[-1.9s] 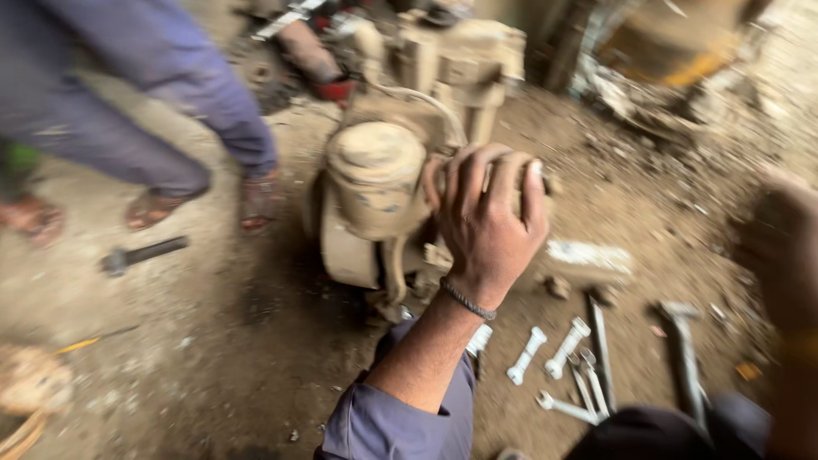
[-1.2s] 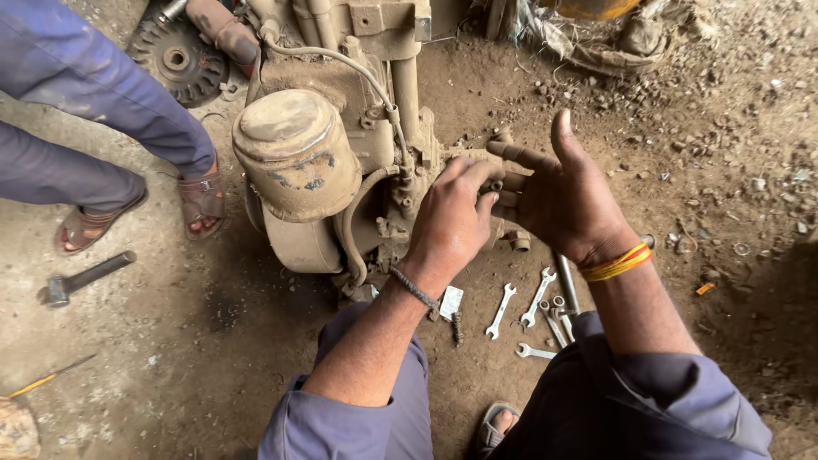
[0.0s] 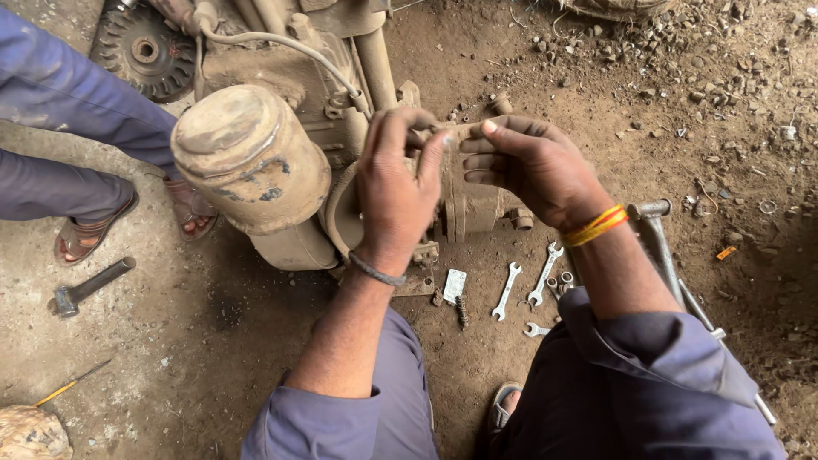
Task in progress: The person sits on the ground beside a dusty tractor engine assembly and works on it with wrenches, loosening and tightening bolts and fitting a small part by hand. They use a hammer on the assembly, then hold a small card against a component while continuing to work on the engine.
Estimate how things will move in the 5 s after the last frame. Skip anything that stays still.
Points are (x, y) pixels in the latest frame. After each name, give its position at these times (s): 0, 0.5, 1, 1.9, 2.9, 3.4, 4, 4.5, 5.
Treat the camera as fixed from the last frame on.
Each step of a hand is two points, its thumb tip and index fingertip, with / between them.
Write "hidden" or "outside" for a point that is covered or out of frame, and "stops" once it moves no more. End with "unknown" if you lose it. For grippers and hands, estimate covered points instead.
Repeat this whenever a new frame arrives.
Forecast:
T-shaped steel pipe hammer: (660, 249) (660, 249) (660, 249) (660, 249) (660, 249) (660, 249) (660, 249) (605, 247) (551, 267)
small dark metal nut: (421, 137) (437, 148) (430, 151) (449, 163) hidden hidden hidden hidden hidden
left hand: (448, 136)/(434, 128) (454, 160)/(449, 129) (447, 150)/(440, 143) (465, 163)/(458, 161) (458, 169)/(454, 163) (461, 115)/(492, 131) (528, 154)/(514, 175) (504, 137)/(497, 153) (480, 117)/(480, 120)
right hand: (489, 128)/(471, 130) (489, 125)/(485, 123) (498, 131)/(497, 140) (544, 113)/(531, 110) (484, 136)/(481, 139) (504, 120)/(503, 114) (601, 280)/(625, 267) (652, 291)/(682, 276) (619, 271)/(611, 270)

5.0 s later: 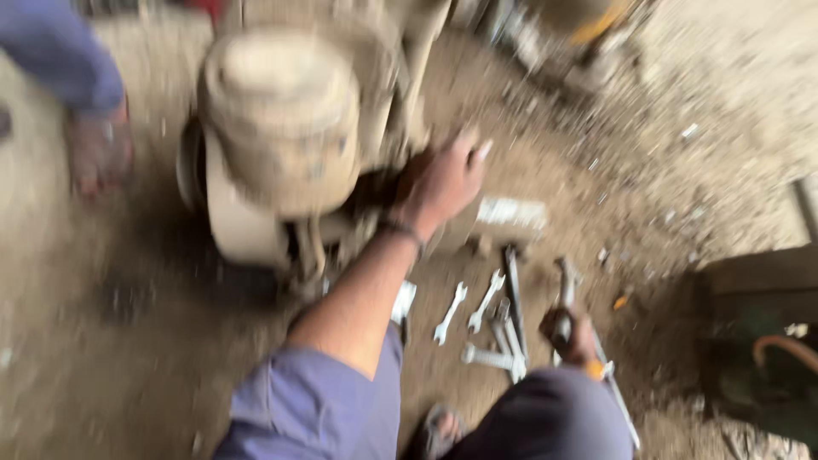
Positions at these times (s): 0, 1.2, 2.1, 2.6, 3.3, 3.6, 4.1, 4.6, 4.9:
T-shaped steel pipe hammer: (566, 300) (619, 204) (617, 175) (552, 162) (566, 154) (552, 174) (542, 181) (557, 175) (592, 157)
left hand: (484, 147)/(480, 149) (471, 155)/(465, 162) (447, 159)/(431, 187) stops
right hand: (552, 307)/(544, 306) (558, 146)/(543, 169) (572, 143)/(576, 140) (495, 149)/(516, 139) (502, 154)/(520, 144) (495, 173)/(514, 156) (496, 172)/(508, 152) (496, 172)/(514, 156) (514, 156)/(529, 139)

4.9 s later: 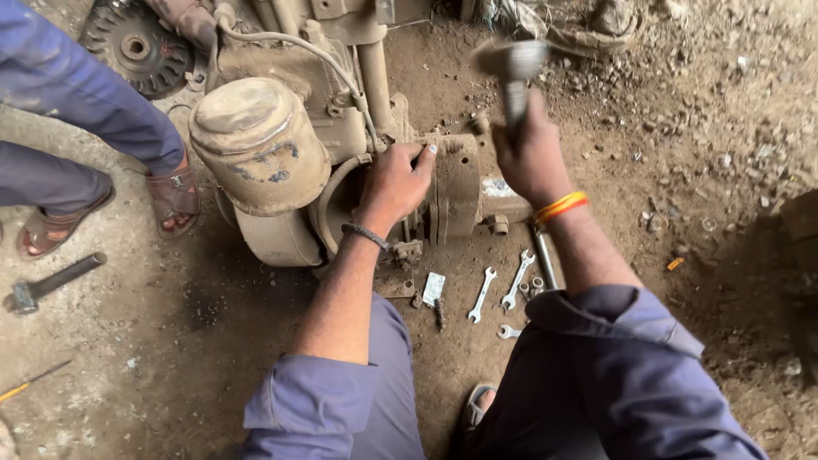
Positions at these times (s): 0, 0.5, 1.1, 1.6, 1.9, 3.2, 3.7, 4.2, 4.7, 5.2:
T-shaped steel pipe hammer: (518, 115) (505, 141) (553, 148) (524, 174) (504, 197) (540, 172) (585, 174) (620, 228) stops
left hand: (430, 149)/(421, 179) (432, 148)/(418, 178) (430, 152)/(419, 180) (432, 148)/(421, 173) (430, 150)/(424, 172) (429, 150)/(419, 178) (435, 154)/(424, 182) (442, 162)/(434, 182) stops
right hand: (497, 130)/(509, 111) (498, 144)/(505, 124) (535, 133)/(539, 135) (505, 154)/(507, 156) (478, 176)/(483, 181) (531, 150)/(531, 144) (599, 151)/(599, 148) (547, 167)/(552, 153) (470, 150)/(462, 138) (473, 144)/(470, 147)

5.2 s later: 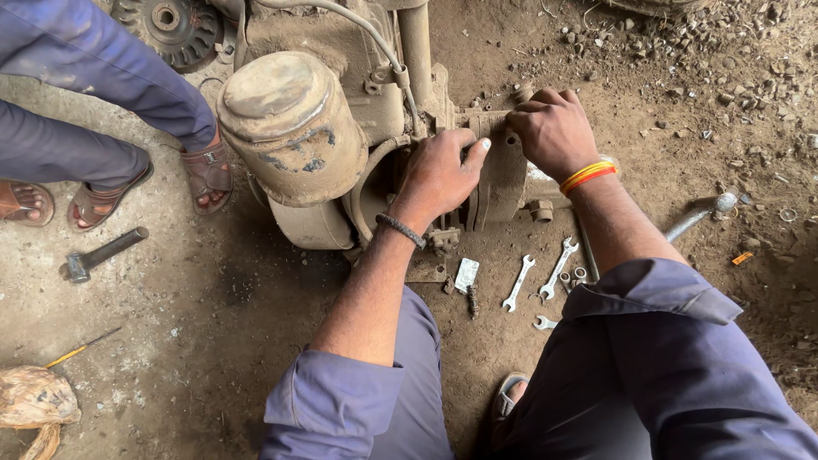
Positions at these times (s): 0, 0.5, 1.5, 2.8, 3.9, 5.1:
left hand: (485, 143)/(468, 166) (482, 161)/(475, 176) (493, 241)/(498, 231) (486, 243)/(493, 233) (484, 243)/(492, 235) (509, 145)/(507, 157)
right hand: (518, 123)/(514, 125) (523, 130)/(528, 122) (571, 151)/(571, 150) (549, 177)/(519, 153) (548, 197)/(524, 188) (595, 138)/(593, 144)

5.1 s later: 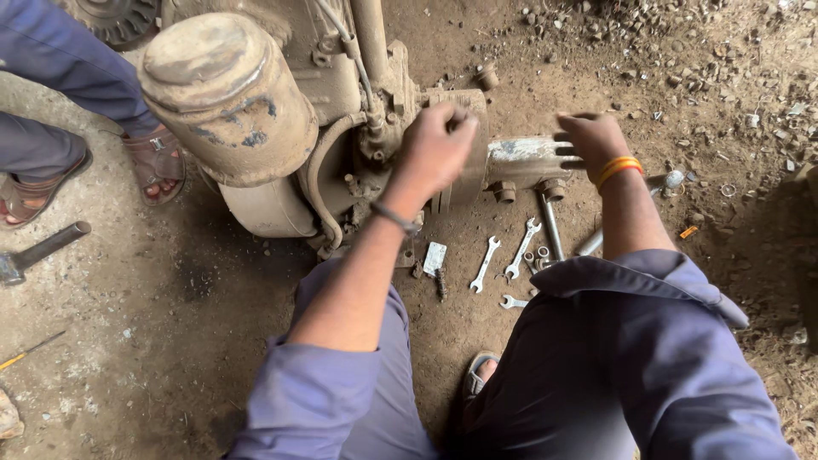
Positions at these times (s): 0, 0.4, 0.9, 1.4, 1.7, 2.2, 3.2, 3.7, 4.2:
left hand: (470, 122)/(468, 135) (205, 84)/(216, 112) (145, 138)/(152, 157) (170, 12)/(188, 73) (160, 57)/(179, 101) (143, 49)/(173, 111) (141, 63)/(147, 119) (149, 59)/(155, 105) outside/(200, 69)
right hand: (555, 115)/(554, 121) (594, 125)/(598, 145) (571, 128)/(552, 156) (561, 136)/(547, 149) (552, 106)/(553, 123) (455, 101)/(446, 108) (444, 135)/(434, 139) (449, 147)/(448, 144) (458, 97)/(448, 100)

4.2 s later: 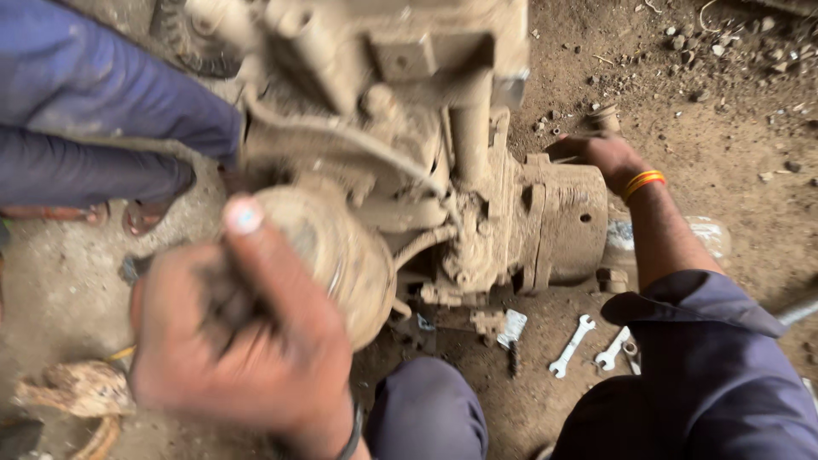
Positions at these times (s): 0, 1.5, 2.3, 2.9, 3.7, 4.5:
left hand: (230, 205)/(263, 277) (420, 289)/(428, 261) (410, 291)/(416, 265) (422, 301)/(423, 275) (428, 295)/(415, 274) (392, 358)/(385, 339)
right hand: (562, 149)/(549, 149) (482, 297)/(463, 292) (482, 301)/(457, 290) (485, 300)/(457, 283) (499, 302)/(491, 279) (507, 333)/(512, 296)

